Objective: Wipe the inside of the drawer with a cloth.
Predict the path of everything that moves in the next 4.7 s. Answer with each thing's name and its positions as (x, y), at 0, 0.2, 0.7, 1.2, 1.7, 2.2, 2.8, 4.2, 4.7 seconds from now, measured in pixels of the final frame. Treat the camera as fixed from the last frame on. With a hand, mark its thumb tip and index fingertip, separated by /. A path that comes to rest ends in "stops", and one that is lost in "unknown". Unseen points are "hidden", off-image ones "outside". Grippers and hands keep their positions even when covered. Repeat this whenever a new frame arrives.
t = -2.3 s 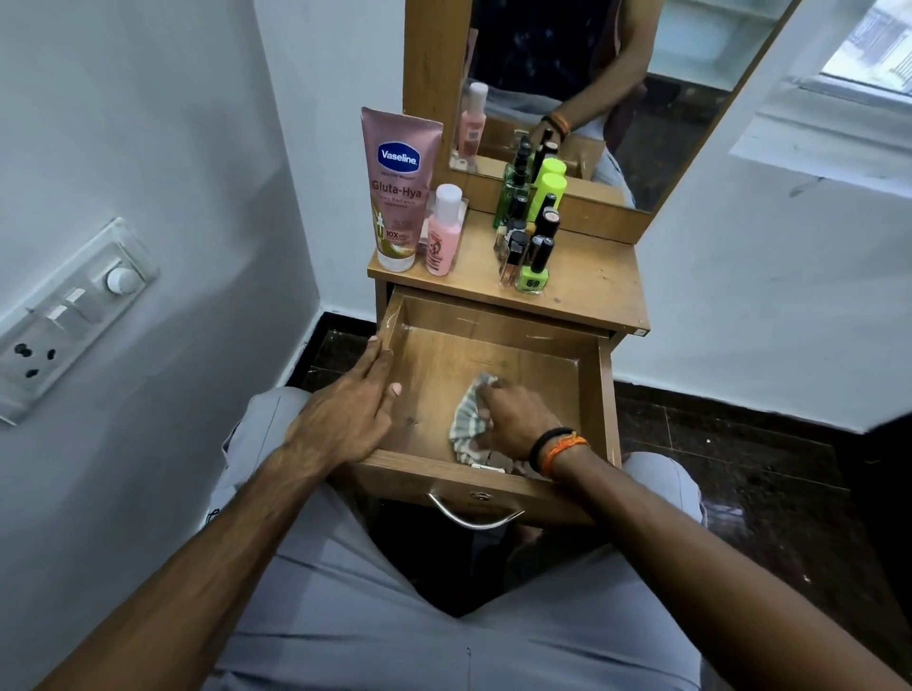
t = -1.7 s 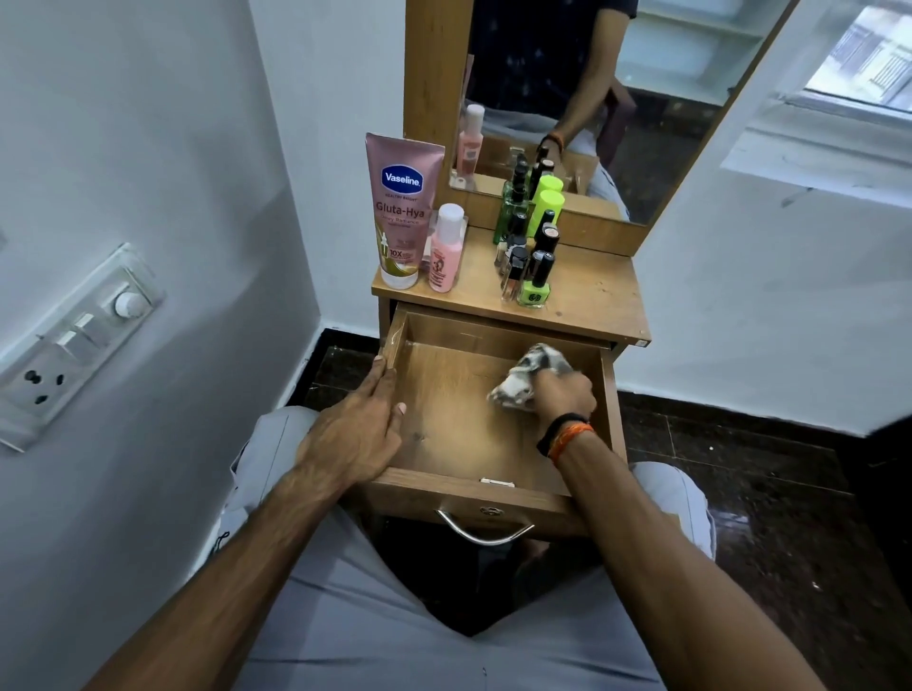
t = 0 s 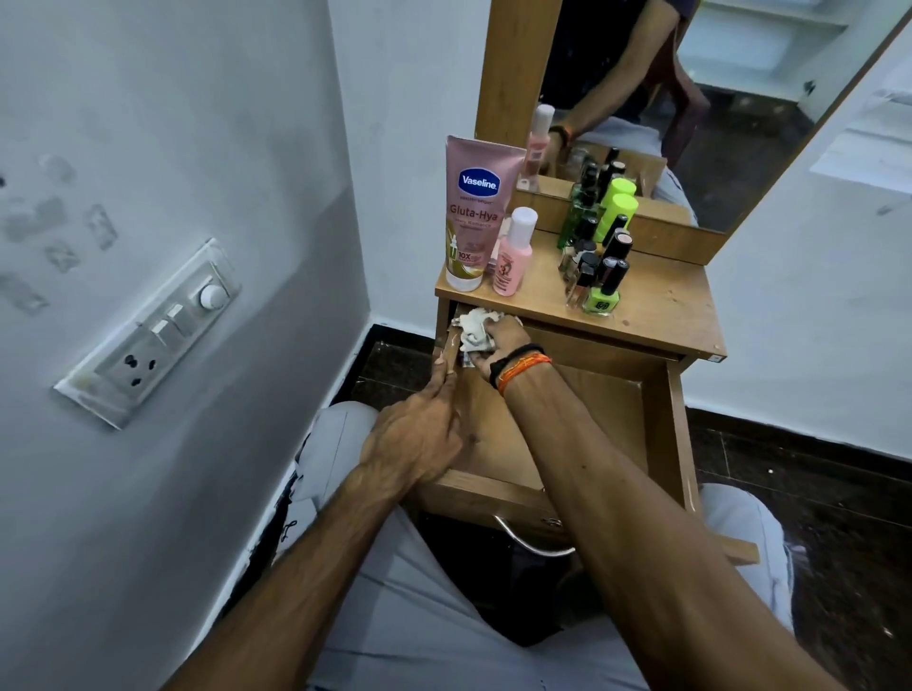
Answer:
checked grey and white cloth: (476, 333) (491, 360) (451, 374) (442, 421) (443, 371) (479, 447) (450, 426) (672, 519) (683, 459)
left hand: (457, 406)/(455, 356) (451, 403)/(456, 359) (426, 395)/(434, 368) (401, 327)/(423, 350) (391, 332)/(437, 346) (402, 329)/(429, 347) (380, 332)/(426, 352) (487, 387)/(466, 355) (493, 389)/(465, 365)
right hand: (491, 328)/(482, 319) (498, 356)/(488, 345) (452, 378)/(455, 342) (434, 433)/(429, 400) (423, 383)/(446, 357) (486, 464)/(470, 447) (466, 437)/(434, 419) (714, 574)/(664, 543) (688, 501)/(674, 456)

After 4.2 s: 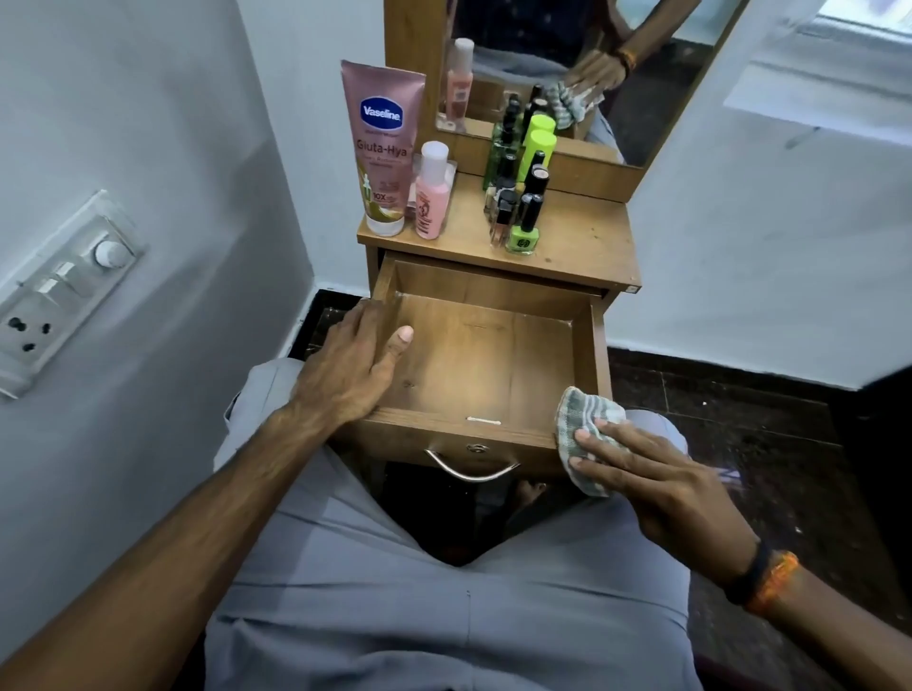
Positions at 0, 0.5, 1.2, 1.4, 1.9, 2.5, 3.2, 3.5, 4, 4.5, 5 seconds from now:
checked grey and white cloth: (584, 435) (601, 384) (598, 354) (582, 320) (590, 339) (568, 368) (576, 335) (579, 358) (563, 372) (509, 407) (413, 348)
right hand: (621, 479)/(576, 456) (606, 421)/(592, 382) (595, 387)/(588, 362) (580, 337)/(575, 313) (582, 376)/(575, 342) (567, 395)/(551, 370) (550, 383)/(557, 369) (550, 413)/(544, 404) (562, 385)/(562, 362) (489, 399)/(495, 400) (397, 334)/(389, 335)

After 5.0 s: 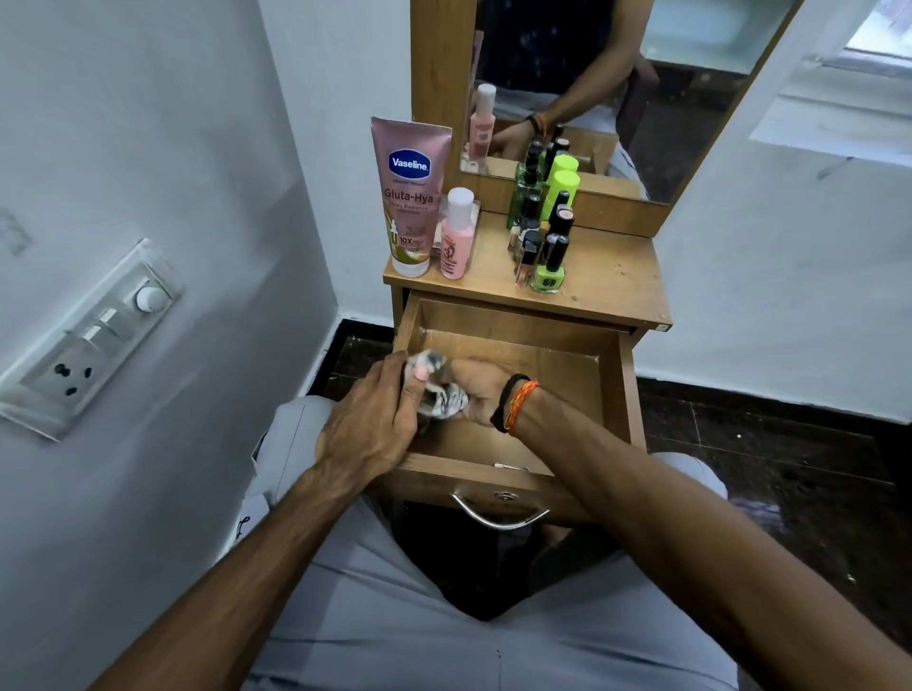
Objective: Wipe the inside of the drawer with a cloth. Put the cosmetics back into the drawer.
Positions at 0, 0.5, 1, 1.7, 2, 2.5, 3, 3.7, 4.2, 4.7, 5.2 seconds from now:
checked grey and white cloth: (437, 389) (518, 363) (542, 385) (558, 380) (584, 362) (647, 345) (631, 247) (635, 234) (616, 240) (638, 250) (638, 250)
left hand: (419, 366)/(411, 355) (455, 348)/(447, 337) (502, 357)/(504, 356) (534, 350)/(529, 348) (559, 342)/(548, 318) (577, 324)/(563, 307) (567, 340)/(557, 311) (526, 370)/(516, 333) (517, 386)/(507, 346) (525, 313)/(518, 299) (529, 278)/(513, 260)
right hand: (422, 374)/(414, 377) (561, 318)/(492, 339) (563, 379)/(524, 349) (583, 381)/(560, 344) (557, 385)/(564, 337) (630, 349)/(622, 328) (620, 284)/(616, 245) (585, 267)/(599, 242) (586, 263)/(600, 236) (609, 260)/(609, 248) (536, 273)/(567, 267)

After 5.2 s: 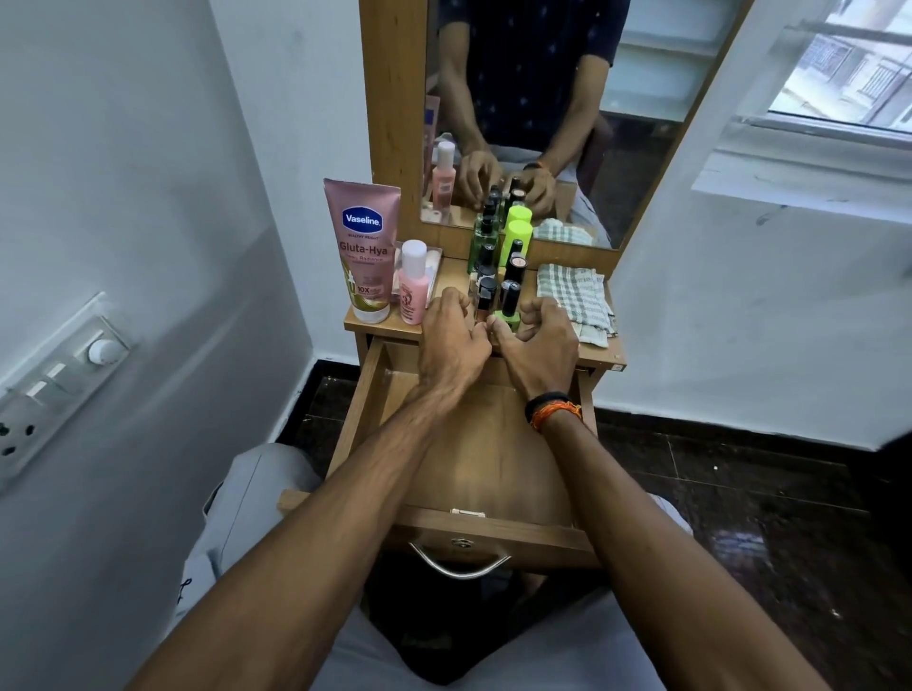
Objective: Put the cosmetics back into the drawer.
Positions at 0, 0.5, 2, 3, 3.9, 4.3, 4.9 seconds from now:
lime green nail polish bottle: (507, 311) (507, 310) (516, 420) (532, 405) (549, 401) (555, 394) (556, 393)
brownish pink nail polish with black cap: (483, 303) (484, 303) (469, 331) (504, 400) (490, 394) (500, 389) (523, 388)
left hand: (486, 323)/(469, 306) (489, 326)/(473, 310) (480, 335)/(471, 340) (506, 414)/(503, 411) (496, 412)/(485, 408) (507, 401)/(499, 402) (523, 398)/(518, 399)
right hand: (492, 318)/(522, 312) (496, 319)/(518, 315) (510, 433)/(517, 417) (548, 435)/(548, 433) (510, 451)/(516, 414) (512, 436)/(522, 418) (526, 435)/(529, 439)

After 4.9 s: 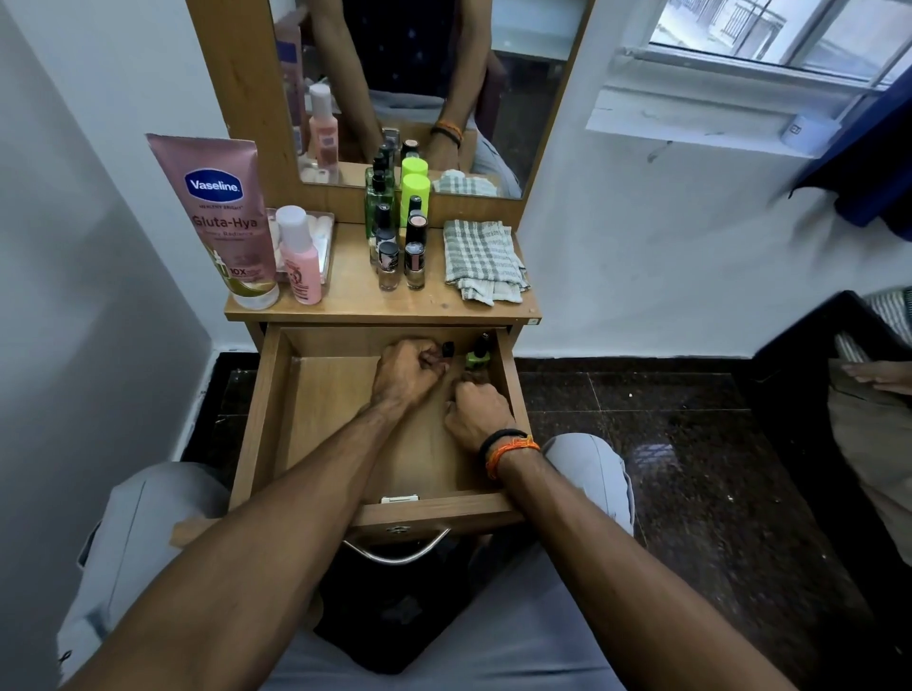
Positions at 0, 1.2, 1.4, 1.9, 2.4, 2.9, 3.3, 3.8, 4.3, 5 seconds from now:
dark nail polish with shiny cap: (415, 266) (415, 266) (415, 266) (415, 266) (414, 265) (431, 272) (450, 373) (455, 384) (453, 383) (465, 381)
clear nail polish with silver cap: (388, 266) (388, 266) (388, 266) (388, 266) (387, 263) (387, 264) (386, 261) (386, 262) (408, 324) (417, 371)
left hand: (445, 365)/(441, 367) (449, 360)/(446, 363) (447, 359)/(439, 360) (401, 292)/(395, 301) (398, 283)/(378, 278) (402, 279)/(375, 275) (405, 272)/(380, 273) (402, 272)/(382, 271) (420, 342)/(405, 330) (426, 389)/(412, 388)
right hand: (452, 402)/(457, 405) (454, 397)/(456, 400) (455, 396)/(459, 402) (435, 297)/(436, 289) (405, 282)/(423, 276) (412, 284)/(432, 287) (445, 389)/(457, 390) (452, 393)/(466, 386) (462, 413)/(474, 412) (431, 438)/(437, 396)

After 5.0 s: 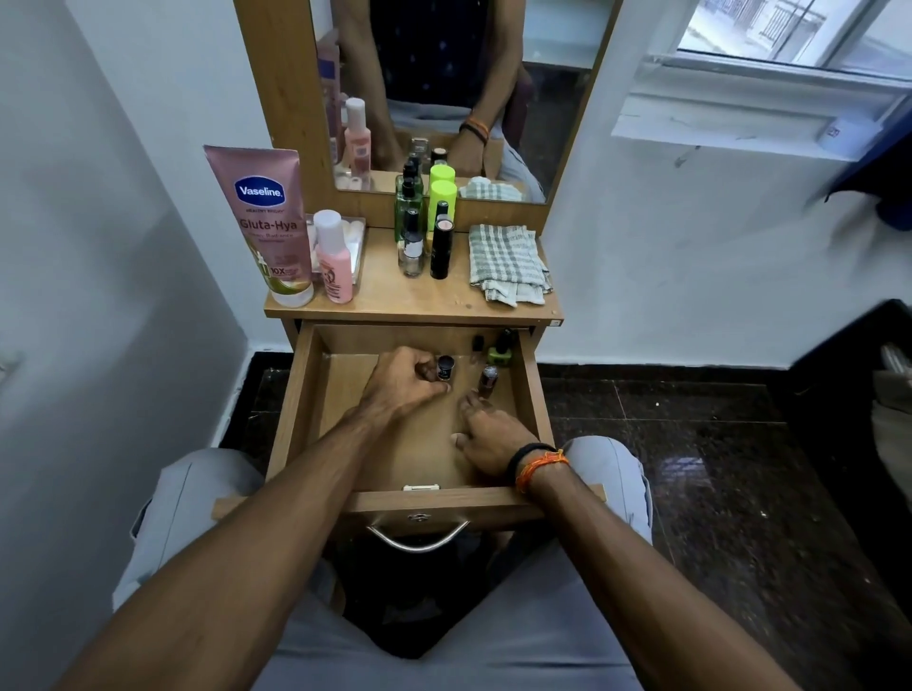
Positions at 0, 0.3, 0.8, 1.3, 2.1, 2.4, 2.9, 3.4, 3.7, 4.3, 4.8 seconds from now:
dark nail polish with shiny cap: (487, 380) (496, 377) (507, 366) (506, 365) stops
clear nail polish with silver cap: (440, 369) (458, 369) (473, 365) (474, 365) (482, 363) stops
black lipstick tube with pink top: (440, 249) (440, 249) (440, 249) (440, 249) (440, 249) (440, 249) (440, 249) (439, 245) (442, 243) (463, 320) (463, 382)
left hand: (449, 387)/(436, 386) (461, 387)/(451, 384) (477, 382)/(471, 378) (477, 385)/(473, 374) (474, 376)/(471, 367) (452, 352)/(446, 352) (422, 293)/(419, 280) (413, 287)/(402, 262) (410, 278)/(394, 254) (429, 259)/(392, 252) (424, 261)/(404, 250)
right hand: (453, 434)/(460, 395) (460, 425)/(469, 394) (471, 415)/(476, 420) (474, 414)/(478, 417) (475, 417)/(477, 418) (467, 398)/(465, 404) (459, 274)/(463, 263) (426, 268)/(451, 251) (427, 261)/(448, 245) (451, 340)/(467, 323) (455, 404)/(468, 390)

